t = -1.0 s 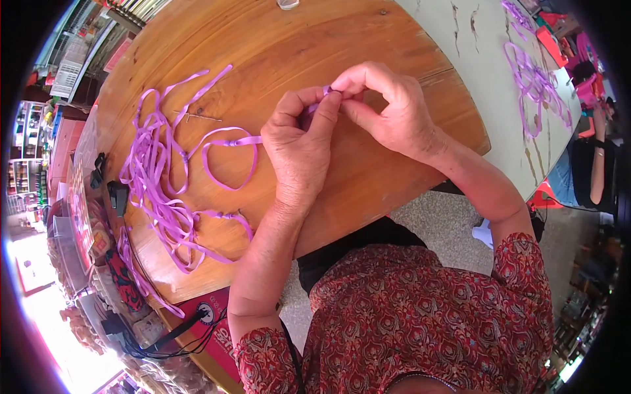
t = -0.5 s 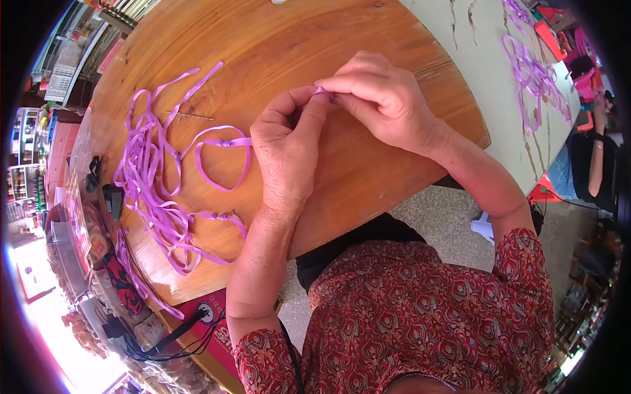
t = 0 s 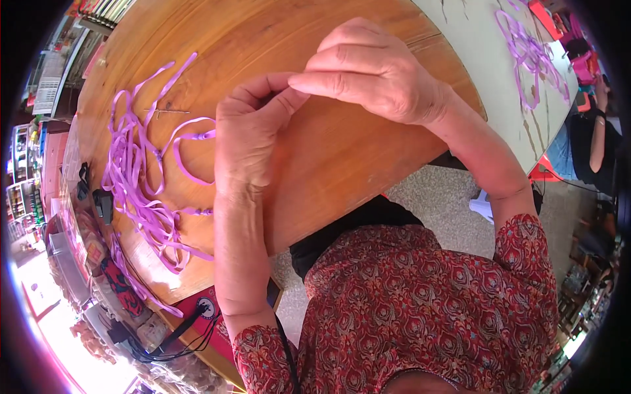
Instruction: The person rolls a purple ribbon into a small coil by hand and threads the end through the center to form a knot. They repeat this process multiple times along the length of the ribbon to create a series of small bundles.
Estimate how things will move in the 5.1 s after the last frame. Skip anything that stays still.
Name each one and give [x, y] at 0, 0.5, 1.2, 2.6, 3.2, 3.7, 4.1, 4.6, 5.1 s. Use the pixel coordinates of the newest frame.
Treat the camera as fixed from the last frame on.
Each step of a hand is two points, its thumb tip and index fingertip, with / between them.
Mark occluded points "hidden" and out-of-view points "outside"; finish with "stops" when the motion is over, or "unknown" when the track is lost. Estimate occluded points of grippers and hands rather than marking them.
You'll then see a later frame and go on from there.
purple ribbon with knots: [207, 135] [210, 135] [215, 133] [224, 138] [225, 140] [223, 142] [222, 143] [212, 145] [209, 145]
left hand: [300, 87]/[299, 79] [300, 77]/[296, 72] [305, 80]/[302, 71] [286, 80]/[307, 75] [301, 81]/[313, 77] [300, 83]/[307, 76] [305, 81]/[313, 74] [294, 82]/[296, 77] [289, 82]/[293, 80]
right hand: [330, 89]/[303, 77] [320, 74]/[321, 62] [324, 71]/[324, 68] [323, 77]/[320, 72] [336, 62]/[327, 55] [329, 58]/[313, 36] [324, 101]/[305, 73] [338, 72]/[343, 61] [332, 70]/[323, 47]

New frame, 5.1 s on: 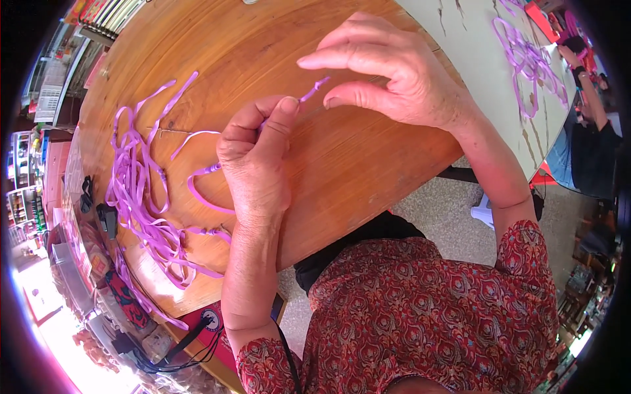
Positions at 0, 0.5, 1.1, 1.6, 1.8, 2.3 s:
purple ribbon with knots: [212, 168] [211, 169] [198, 184] [321, 113] [334, 99] [290, 100]
left hand: [288, 105]/[292, 103] [286, 106]/[288, 103] [272, 105]/[280, 104] [99, 150]/[119, 121] [119, 147]/[131, 130] [255, 107]/[227, 78]
right hand: [331, 92]/[321, 70] [334, 101]/[341, 91] [314, 146]/[291, 110] [364, 116]/[340, 107] [391, 86]/[369, 79] [377, 90]/[359, 80]

